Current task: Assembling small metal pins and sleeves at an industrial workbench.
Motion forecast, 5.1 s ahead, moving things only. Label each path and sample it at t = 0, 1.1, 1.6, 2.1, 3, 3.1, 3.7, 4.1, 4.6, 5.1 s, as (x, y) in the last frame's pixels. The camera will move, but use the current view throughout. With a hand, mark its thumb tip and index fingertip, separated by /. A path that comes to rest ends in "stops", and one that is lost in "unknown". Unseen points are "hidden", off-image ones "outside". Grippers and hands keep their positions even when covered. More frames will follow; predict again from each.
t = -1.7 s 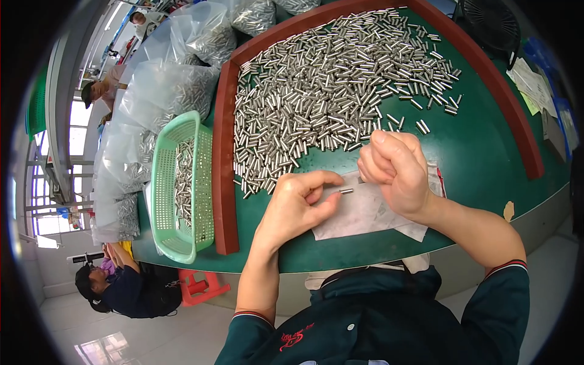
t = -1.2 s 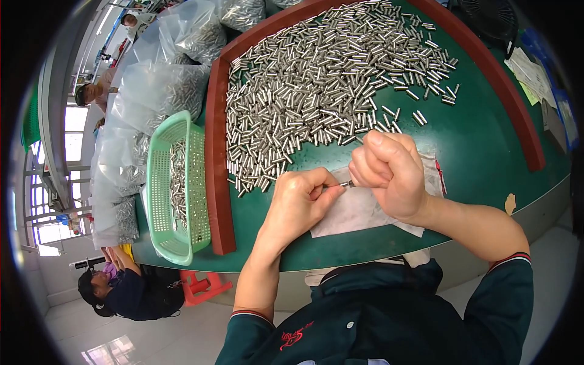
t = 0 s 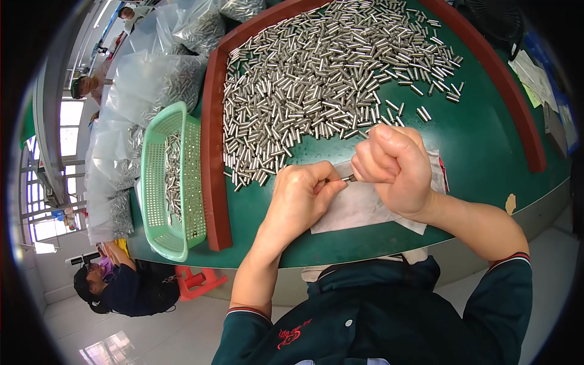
silver metal pin: (346, 180) (295, 145) hidden hidden hidden hidden hidden hidden hidden hidden
silver metal pin: hidden hidden (300, 135) (302, 146) (344, 174) (345, 174) (343, 173) (342, 172) (296, 146) hidden
left hand: (338, 185)/(332, 183) (277, 139)/(294, 141) (289, 142)/(287, 134) (300, 152)/(296, 144) (336, 180)/(330, 175) (337, 181)/(331, 176) (338, 178)/(329, 177) (335, 178)/(329, 175) (283, 144)/(295, 141) (293, 135)/(293, 144)
right hand: (379, 125)/(398, 169) (376, 128)/(396, 169) (374, 130)/(396, 166) (372, 129)/(395, 165) (380, 122)/(397, 166) (383, 121)/(398, 166) (367, 142)/(383, 181) (358, 112)/(381, 154) (368, 129)/(389, 165) (379, 119)/(392, 160)

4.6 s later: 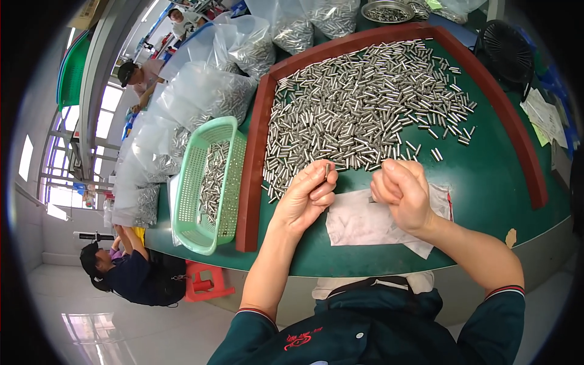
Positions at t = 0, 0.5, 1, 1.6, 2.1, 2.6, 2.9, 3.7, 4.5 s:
silver metal pin: hidden hidden (360, 196) (364, 199) (364, 198) (364, 197) (337, 179) hidden hidden
left hand: (318, 168)/(327, 167) (326, 162)/(325, 169) (353, 200)/(349, 196) (355, 203)/(351, 200) (358, 204)/(353, 201) (359, 201)/(353, 198) (329, 177)/(333, 178) (200, 165)/(206, 157) (316, 178)/(310, 175)
right hand: (385, 163)/(400, 193) (394, 155)/(402, 189) (403, 160)/(410, 189) unknown

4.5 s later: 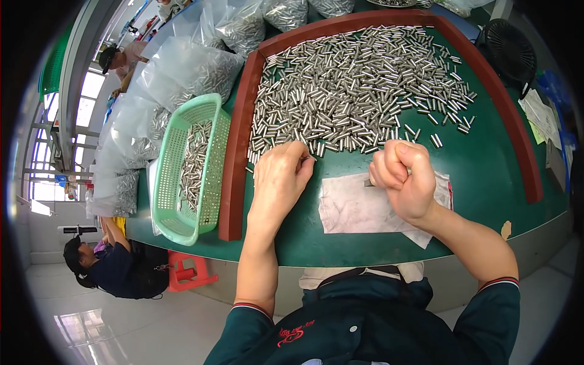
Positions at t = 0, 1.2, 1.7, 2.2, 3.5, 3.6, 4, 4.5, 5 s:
silver metal pin: (311, 158) (362, 186) (363, 186) (362, 185) hidden hidden hidden hidden hidden
silver metal pin: hidden hidden hidden hidden (318, 156) (318, 155) (336, 173) (362, 186) (361, 186)
left hand: (307, 162)/(301, 157) (352, 189)/(351, 186) (354, 190)/(353, 186) (353, 189)/(353, 184) (311, 161)/(310, 155) (314, 161)/(311, 157) (324, 169)/(322, 165) (348, 189)/(350, 184) (349, 190)/(350, 185)

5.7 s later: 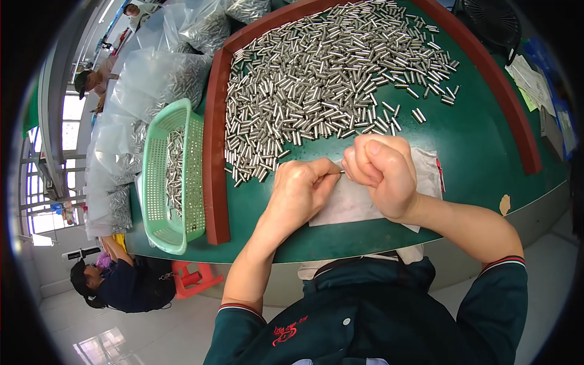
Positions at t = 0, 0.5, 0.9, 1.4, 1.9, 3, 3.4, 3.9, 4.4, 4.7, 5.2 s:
small metal hand tool: (348, 173) (358, 164) (356, 167) (355, 168) (356, 168) (352, 173) stops
silver metal pin: (341, 172) (343, 171) (303, 142) hidden hidden hidden hidden hidden hidden hidden hidden
silver metal pin: hidden hidden hidden hidden (316, 147) (345, 174) (344, 174) (324, 159) (313, 152) hidden hidden
left hand: (330, 178)/(331, 175) (329, 174)/(329, 173) (297, 146)/(305, 134) (294, 146)/(292, 146) (305, 152)/(302, 147) (336, 179)/(334, 175) (335, 181)/(331, 179) (315, 157)/(324, 150) (304, 145)/(320, 144) (278, 137)/(282, 151) (309, 148)/(300, 146)
right hand: (365, 145)/(379, 177) (385, 128)/(395, 162) (385, 135)/(397, 166) (383, 132)/(395, 163) (381, 132)/(393, 163) (380, 135)/(392, 167) (371, 141)/(384, 172) (377, 138)/(389, 168) (376, 137)/(389, 164) (375, 138)/(389, 165) (374, 133)/(388, 163)

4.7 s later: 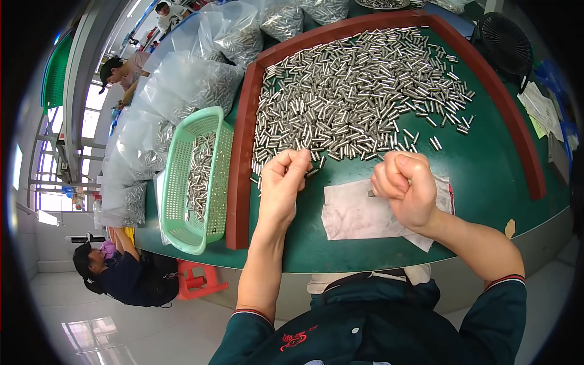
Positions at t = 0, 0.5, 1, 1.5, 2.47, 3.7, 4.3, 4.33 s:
silver metal pin: hidden (327, 164) (358, 192) (362, 192) (360, 188) hidden hidden hidden
left hand: (306, 154)/(308, 168) (333, 167)/(324, 165) (348, 197)/(347, 190) (352, 196)/(350, 192) (350, 190)/(346, 190) (336, 161)/(322, 160) (323, 166)/(315, 165) (322, 164)/(313, 163)

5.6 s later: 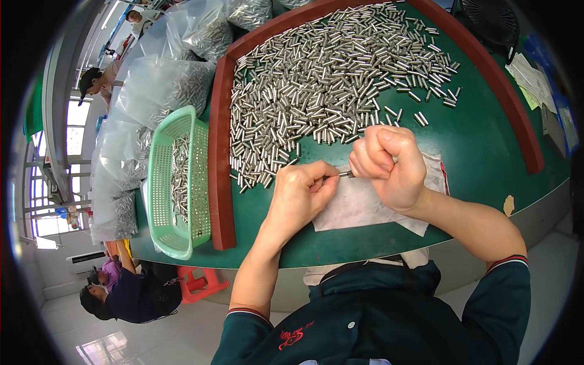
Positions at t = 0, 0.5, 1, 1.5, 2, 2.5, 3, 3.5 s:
silver metal pin: (343, 174) (342, 173) (313, 159) (303, 151) hidden hidden hidden hidden
silver metal pin: hidden hidden hidden hidden (298, 149) (342, 177) stops
left hand: (327, 181)/(328, 179) (330, 179)/(328, 180) (306, 162)/(305, 156) (295, 153)/(308, 144) (297, 155)/(287, 157) (332, 183)/(329, 181) (332, 183)/(328, 182) (332, 183)/(326, 186)
right hand: (379, 133)/(391, 165) (365, 141)/(379, 169) (369, 142)/(383, 170) (371, 135)/(385, 164) (371, 136)/(385, 165) (376, 131)/(391, 163) (376, 135)/(390, 166) (362, 139)/(379, 169)

